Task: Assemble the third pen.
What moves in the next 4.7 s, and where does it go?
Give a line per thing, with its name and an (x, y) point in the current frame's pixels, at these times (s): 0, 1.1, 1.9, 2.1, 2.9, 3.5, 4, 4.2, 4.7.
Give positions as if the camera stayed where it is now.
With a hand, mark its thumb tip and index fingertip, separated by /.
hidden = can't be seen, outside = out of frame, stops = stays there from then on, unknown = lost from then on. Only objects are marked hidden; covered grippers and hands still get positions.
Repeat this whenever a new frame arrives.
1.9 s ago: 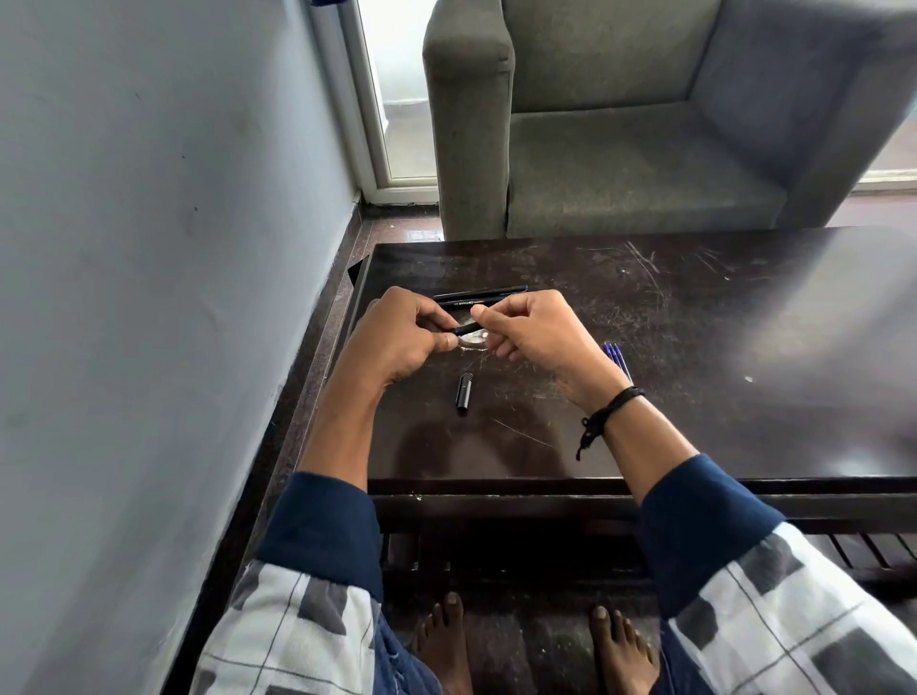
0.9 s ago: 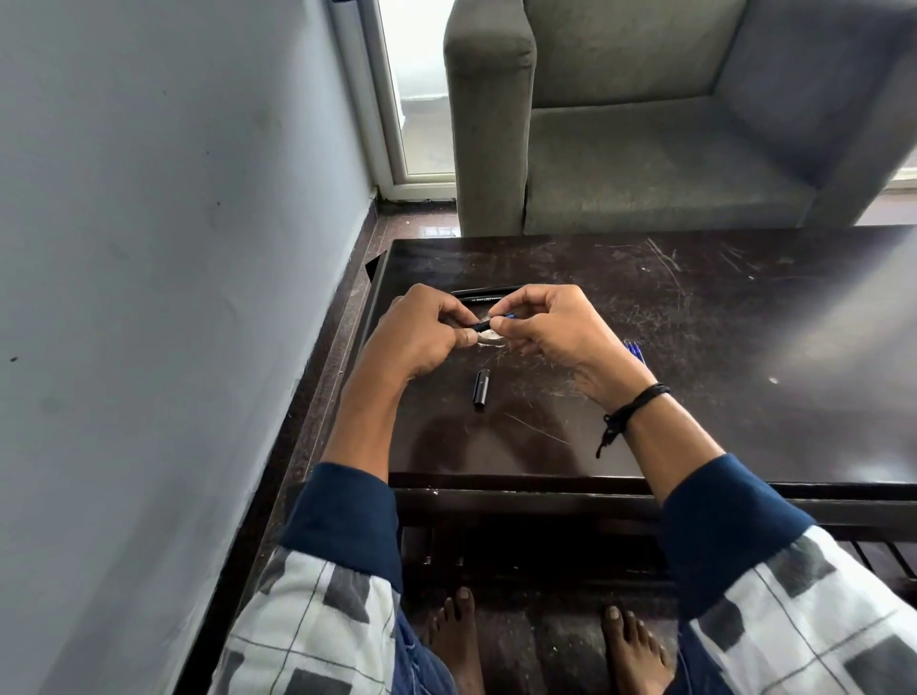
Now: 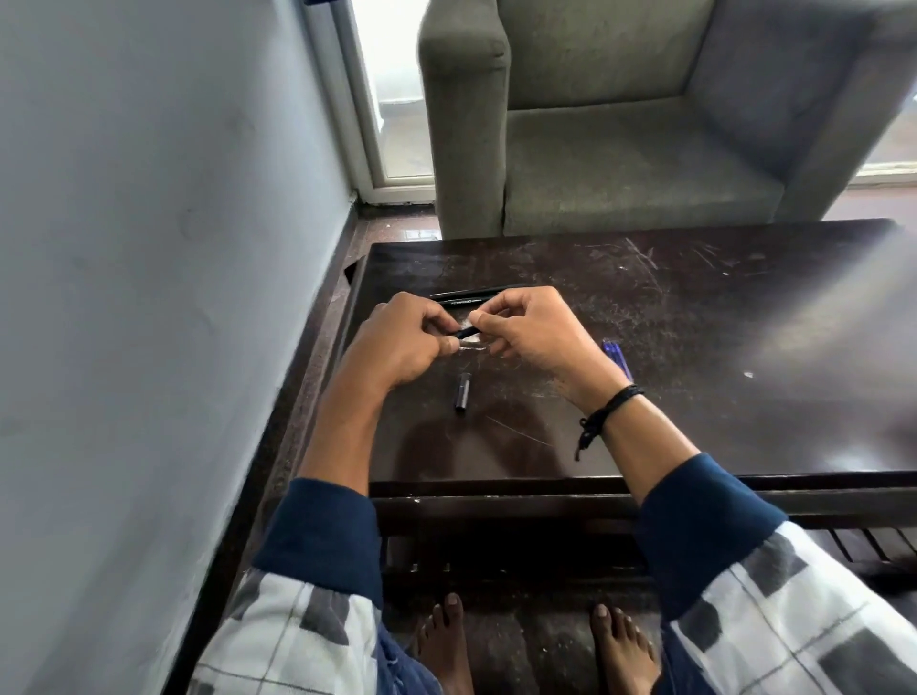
right hand: (471, 316)/(476, 325) (478, 320)/(482, 331) (475, 314)/(484, 334) (473, 318)/(482, 330) (473, 312)/(482, 336) (467, 309)/(476, 329) (471, 300)/(485, 335) (471, 305)/(478, 318) (474, 296)/(482, 330)

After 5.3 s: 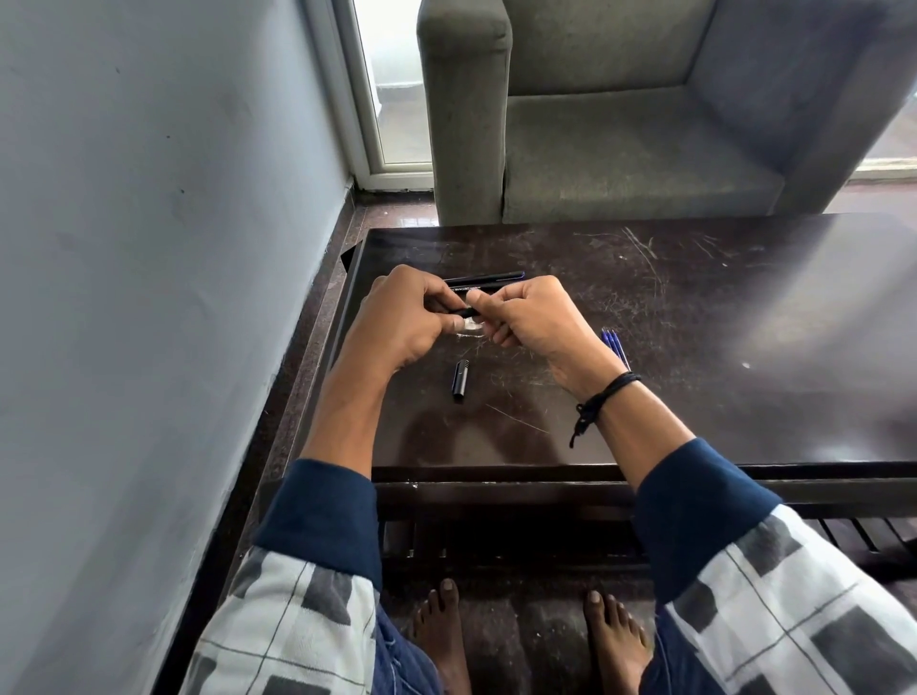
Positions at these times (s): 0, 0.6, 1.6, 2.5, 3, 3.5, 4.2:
black pen with blue tip: (460, 314) (458, 313) (467, 317) (427, 311) (431, 312) (447, 313) (453, 319)
black pen cap: (460, 380) (460, 380) (460, 380) (459, 377) (465, 382) (506, 292) (496, 295)
left hand: (463, 327)/(468, 310) (462, 325)/(468, 314) (467, 326)/(470, 314) (428, 320)/(437, 313) (435, 325)/(444, 313) (447, 326)/(452, 314) (450, 330)/(458, 321)
right hand: (468, 290)/(478, 324) (470, 308)/(475, 316) (475, 301)/(488, 322) (447, 378)/(460, 354) (468, 392)/(457, 376) (506, 290)/(508, 281) (493, 291)/(497, 284)

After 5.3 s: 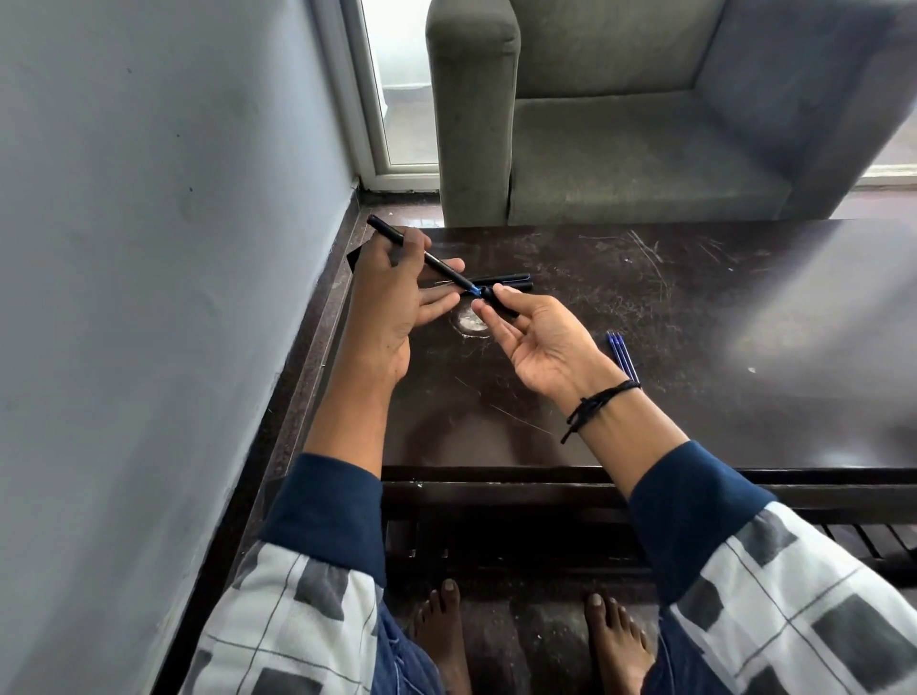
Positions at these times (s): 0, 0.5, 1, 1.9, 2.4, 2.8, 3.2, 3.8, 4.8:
black pen with blue tip: (426, 257) (418, 256) (418, 258) (423, 260) (439, 277) (444, 284) (449, 281) (481, 276) (480, 296)
black pen cap: (499, 302) (510, 308) (493, 323) (493, 320) (487, 323) (495, 323) (499, 321) hidden hidden
left hand: (417, 228)/(428, 243) (402, 228)/(417, 243) (402, 230)/(419, 245) (408, 230)/(425, 245) (425, 244)/(442, 256) (442, 266)/(456, 277) (442, 260)/(455, 270) (429, 276)/(430, 265) (431, 301)/(435, 309)
right hand: (491, 296)/(490, 295) (494, 299)/(496, 289) (477, 316)/(469, 310) (475, 311)/(473, 296) (467, 311)/(466, 295) (469, 309)/(472, 300) (469, 302)/(479, 288) (529, 283)/(548, 280) (525, 292)/(524, 288)

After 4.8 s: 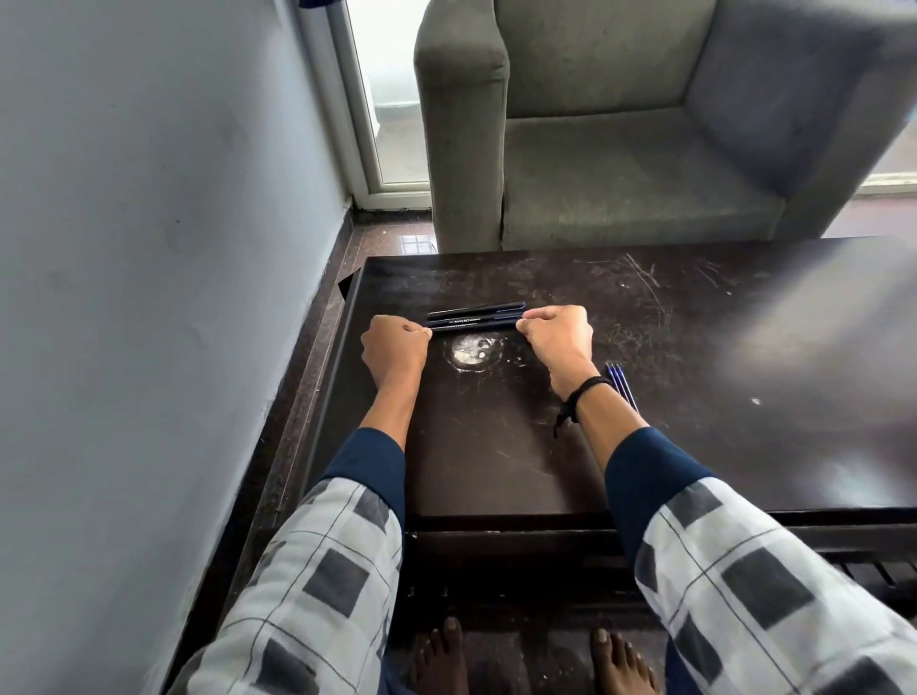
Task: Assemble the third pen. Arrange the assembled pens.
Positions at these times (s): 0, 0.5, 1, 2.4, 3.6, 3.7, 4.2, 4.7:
black pen with blue tip: (474, 328) (474, 329) (474, 329) (474, 336) (616, 431) (615, 432) (629, 437) (620, 428)
black capped pen: (476, 308) (476, 308) (476, 308) (462, 327) (589, 421) stops
black capped pen: (476, 318) (476, 318) (476, 318) (465, 333) (602, 427) stops
bunch of blue pen refills: (623, 391) (635, 417) (537, 424) (413, 427) stops
left hand: (425, 333)/(428, 341) (396, 308)/(396, 306) (360, 348)/(360, 341) (359, 337)/(354, 330) (407, 391)/(401, 381) (419, 407)/(412, 394) (426, 416)/(421, 405) (426, 412)/(420, 402)
right hand: (521, 322)/(520, 318) (635, 379)/(624, 369) (542, 409)/(538, 408) (503, 321)/(477, 326) (630, 414)/(583, 410) (630, 415)/(582, 410) (629, 415)/(615, 402) (613, 440)/(604, 410)

